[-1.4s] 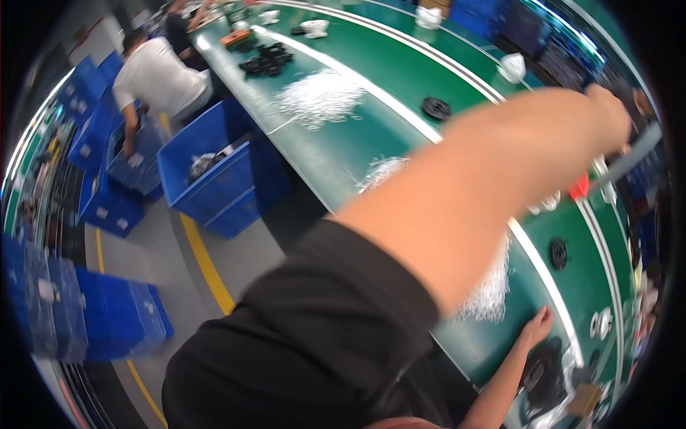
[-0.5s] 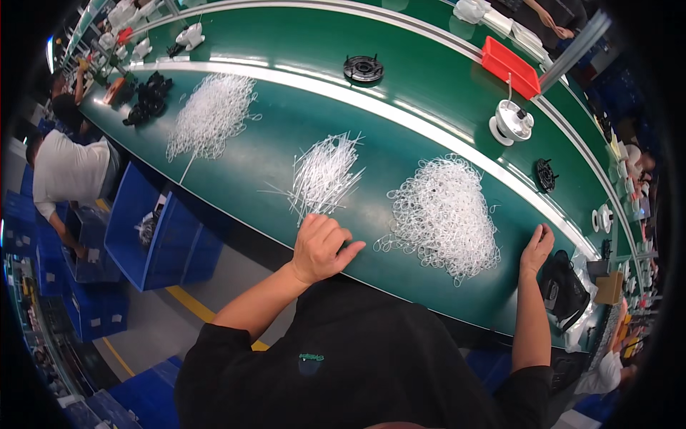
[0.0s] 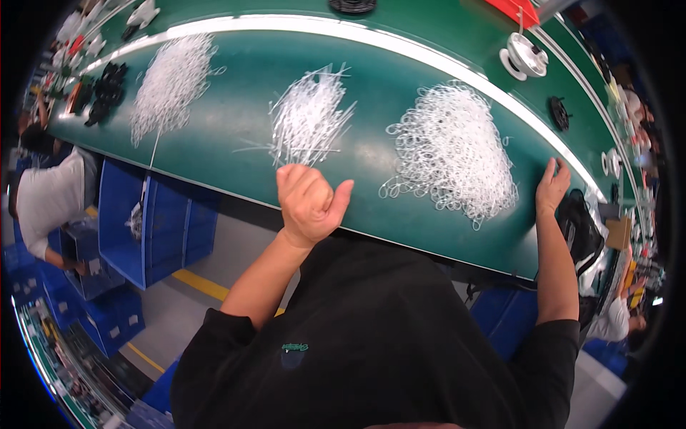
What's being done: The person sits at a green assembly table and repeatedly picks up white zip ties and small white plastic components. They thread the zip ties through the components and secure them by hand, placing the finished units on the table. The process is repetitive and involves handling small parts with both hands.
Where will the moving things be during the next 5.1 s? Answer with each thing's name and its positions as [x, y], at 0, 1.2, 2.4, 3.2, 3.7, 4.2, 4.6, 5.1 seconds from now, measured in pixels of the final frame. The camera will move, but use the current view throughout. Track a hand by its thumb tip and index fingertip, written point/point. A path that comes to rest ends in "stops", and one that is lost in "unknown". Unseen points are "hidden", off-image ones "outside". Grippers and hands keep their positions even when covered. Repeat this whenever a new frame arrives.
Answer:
left hand: [346, 182]/[321, 206] [522, 376]/[594, 364] unknown
right hand: [550, 160]/[558, 159] [543, 159]/[550, 160] [546, 165]/[553, 162] [551, 172]/[551, 167] [518, 178]/[515, 159] [540, 171]/[531, 156] [550, 171]/[544, 160] [550, 173]/[545, 166]

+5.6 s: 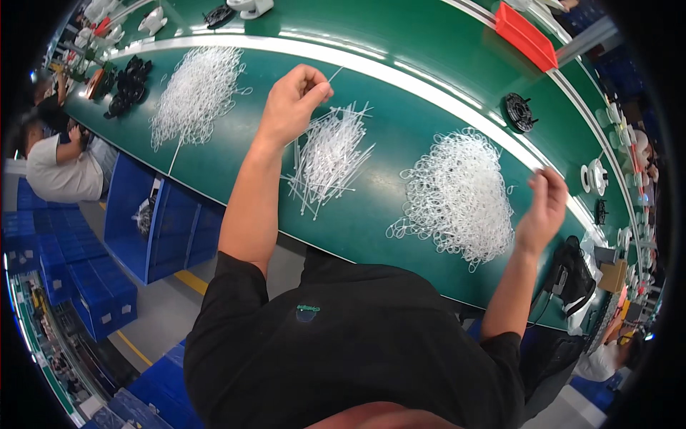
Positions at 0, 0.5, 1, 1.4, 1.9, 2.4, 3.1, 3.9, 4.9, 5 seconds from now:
white zip tie: [328, 82] [427, 124] [438, 147] [436, 145] [432, 141] [432, 142] hidden hidden hidden hidden
white zip tie: hidden hidden hidden hidden hidden hidden hidden [290, 96] [449, 135] [448, 135]
left hand: [326, 84]/[325, 85] [420, 128]/[418, 118] [427, 139]/[431, 138] [425, 145]/[431, 138] [424, 146]/[421, 140] [424, 146]/[422, 140] [339, 113]/[333, 109] [291, 96]/[287, 95] [440, 140]/[438, 133] [440, 140]/[438, 133]
right hand: [540, 179]/[543, 169] [438, 126]/[438, 118] [440, 159]/[448, 156] [441, 157]/[451, 146] [444, 152]/[448, 151] [443, 154]/[446, 151] [454, 154]/[458, 148] [459, 151]/[465, 143] stops

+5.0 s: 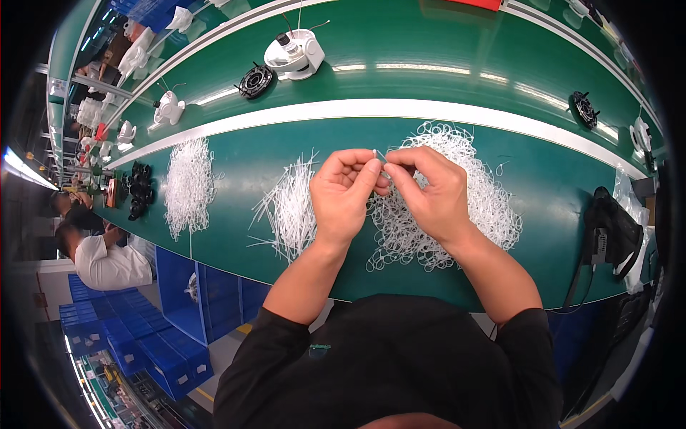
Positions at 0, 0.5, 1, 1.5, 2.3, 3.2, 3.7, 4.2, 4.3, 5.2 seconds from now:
white zip tie: hidden hidden hidden [295, 164] [331, 172] [382, 153] [387, 157] [381, 153] [381, 153] [401, 166]
left hand: [375, 164]/[374, 156] [385, 170]/[385, 162] [289, 161]/[283, 157] [287, 168]/[285, 164] [302, 181]/[299, 180] [374, 154]/[373, 148] [376, 157]/[372, 154] [377, 160]/[374, 153] [375, 159]/[373, 153] [393, 172]/[399, 156]
right hand: [394, 167]/[395, 161] [396, 164]/[397, 157] [411, 168]/[413, 158] [412, 166]/[414, 156] [382, 187]/[382, 170] [389, 163]/[388, 167] [395, 160]/[400, 144] [396, 163]/[395, 156] [396, 165]/[394, 156] [406, 175]/[415, 162]

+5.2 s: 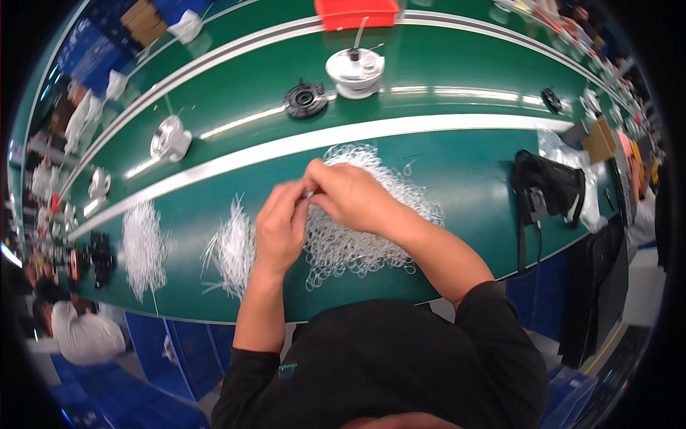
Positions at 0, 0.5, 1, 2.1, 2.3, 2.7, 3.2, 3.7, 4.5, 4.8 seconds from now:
white round plastic housing with wires: [356, 72] [356, 72] [356, 72] [420, 140] [429, 159] [428, 162] [429, 164] [441, 164] [456, 166] [459, 165]
white zip tie: [308, 191] [335, 200] [394, 188] [435, 132] [441, 151] [456, 108] [465, 123] [469, 130] [466, 135] hidden
left hand: [304, 198]/[304, 183] [327, 201]/[325, 195] [386, 195]/[387, 189] [448, 136]/[442, 145] [453, 153]/[445, 162] [449, 115]/[447, 109] [464, 125]/[464, 116] [463, 133]/[462, 130] [454, 142]/[453, 139] [448, 133]/[442, 128]
right hand: [314, 198]/[318, 184] [347, 199]/[340, 193] [404, 182]/[399, 174] [487, 125]/[479, 122] [481, 130]/[473, 127] [476, 132]/[465, 129] [474, 137]/[466, 136] [478, 134]/[470, 132] [470, 151]/[469, 144] [472, 151]/[472, 146]

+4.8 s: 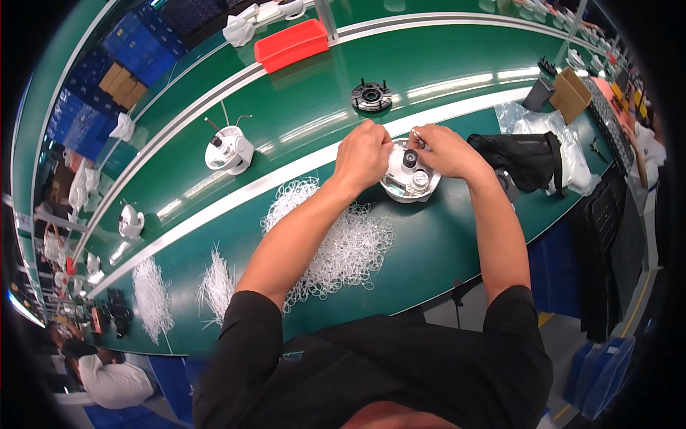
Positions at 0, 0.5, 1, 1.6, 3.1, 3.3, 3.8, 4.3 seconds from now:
white round plastic housing with wires: [408, 172] [432, 72] [531, 76] stops
white round plastic housing with wires: [228, 150] [228, 150] [240, 143] [386, 160] [423, 172] [424, 171] stops
white zip tie loop: hidden hidden hidden hidden [352, 173] [372, 130] [405, 114] [409, 126]
left hand: [388, 143]/[381, 140] [231, 143]/[226, 146] [234, 146]/[241, 141] [358, 153]/[373, 151] [353, 171]/[354, 165] [367, 132]/[368, 130] [389, 108]/[393, 109] [404, 122]/[405, 122]
right hand: [419, 153]/[419, 148] [462, 74]/[464, 75] [424, 78]/[430, 76] [400, 119]/[394, 117] [419, 133]/[415, 132] stops

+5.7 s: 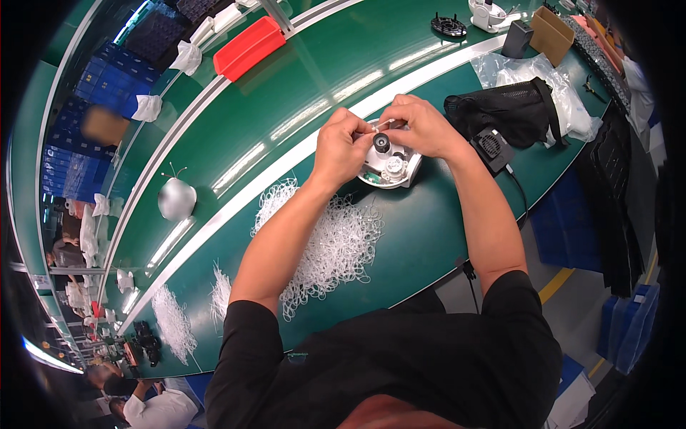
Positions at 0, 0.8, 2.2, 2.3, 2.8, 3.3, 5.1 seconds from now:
white round plastic housing with wires: [388, 156] [321, 88] [298, 71] stops
white round plastic housing with wires: [177, 199] [177, 199] [177, 199] [177, 199] [177, 199] [177, 199] [379, 156]
white zip tie loop: hidden hidden [344, 162] [342, 153] [350, 162] [356, 181] [347, 107]
left hand: [372, 135]/[368, 132] [301, 99]/[310, 100] [337, 161]/[337, 160] [335, 155]/[336, 152] [349, 167]/[348, 164] [348, 187]/[351, 183] [340, 112]/[339, 104]
right hand: [391, 135]/[388, 126] [396, 98]/[392, 99] [365, 131]/[364, 127] [356, 144]/[352, 136] [354, 158]/[350, 152] [355, 166]/[355, 161] [379, 120]/[377, 116]

